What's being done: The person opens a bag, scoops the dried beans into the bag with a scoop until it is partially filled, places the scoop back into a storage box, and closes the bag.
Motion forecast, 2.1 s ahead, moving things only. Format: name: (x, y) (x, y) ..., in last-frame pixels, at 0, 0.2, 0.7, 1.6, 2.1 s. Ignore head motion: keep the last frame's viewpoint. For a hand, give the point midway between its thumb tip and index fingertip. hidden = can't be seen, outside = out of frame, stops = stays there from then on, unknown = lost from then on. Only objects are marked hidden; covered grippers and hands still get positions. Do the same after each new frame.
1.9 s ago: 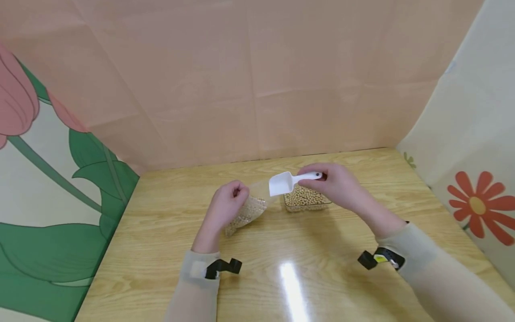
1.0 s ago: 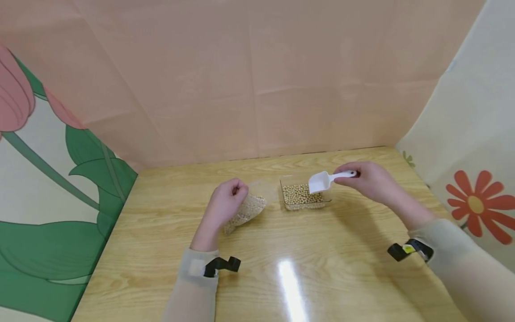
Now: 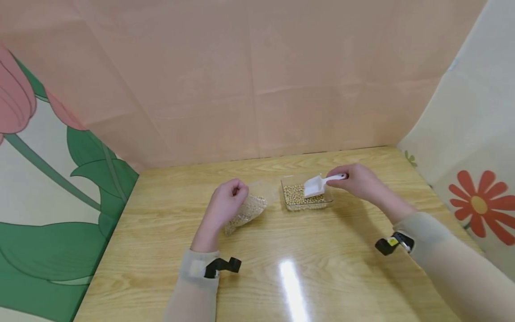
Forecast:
white plastic scoop: (317, 185) (314, 186) (305, 188) stops
right hand: (336, 180) (334, 182) (327, 185) stops

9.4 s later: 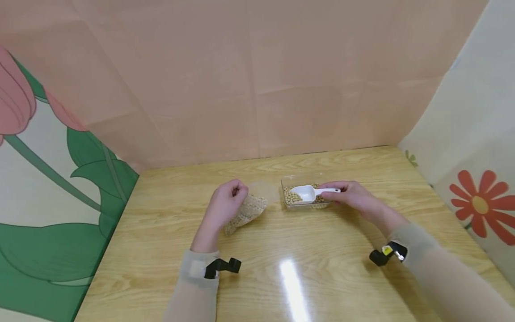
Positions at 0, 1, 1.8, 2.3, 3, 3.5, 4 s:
white plastic scoop: (307, 192) (310, 183) (285, 189) (279, 189) (297, 183) (317, 186) (314, 194)
right hand: (331, 192) (338, 183) (312, 184) (303, 184) (323, 179) (343, 183) (338, 188)

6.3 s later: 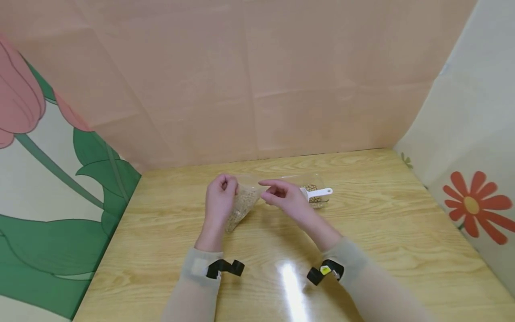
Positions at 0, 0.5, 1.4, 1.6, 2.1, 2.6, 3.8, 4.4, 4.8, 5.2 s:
clear zip bag of beans: (243, 204) (241, 204) (246, 204) (251, 206) (257, 210) (264, 211) (261, 201) stops
left hand: (245, 183) (246, 183) (240, 177) (244, 176) (259, 173) (263, 175) (247, 181) stops
right hand: (270, 189) (263, 194) (272, 193) (278, 192) (285, 194) (292, 192) (291, 176) (278, 169) (258, 174) (254, 181)

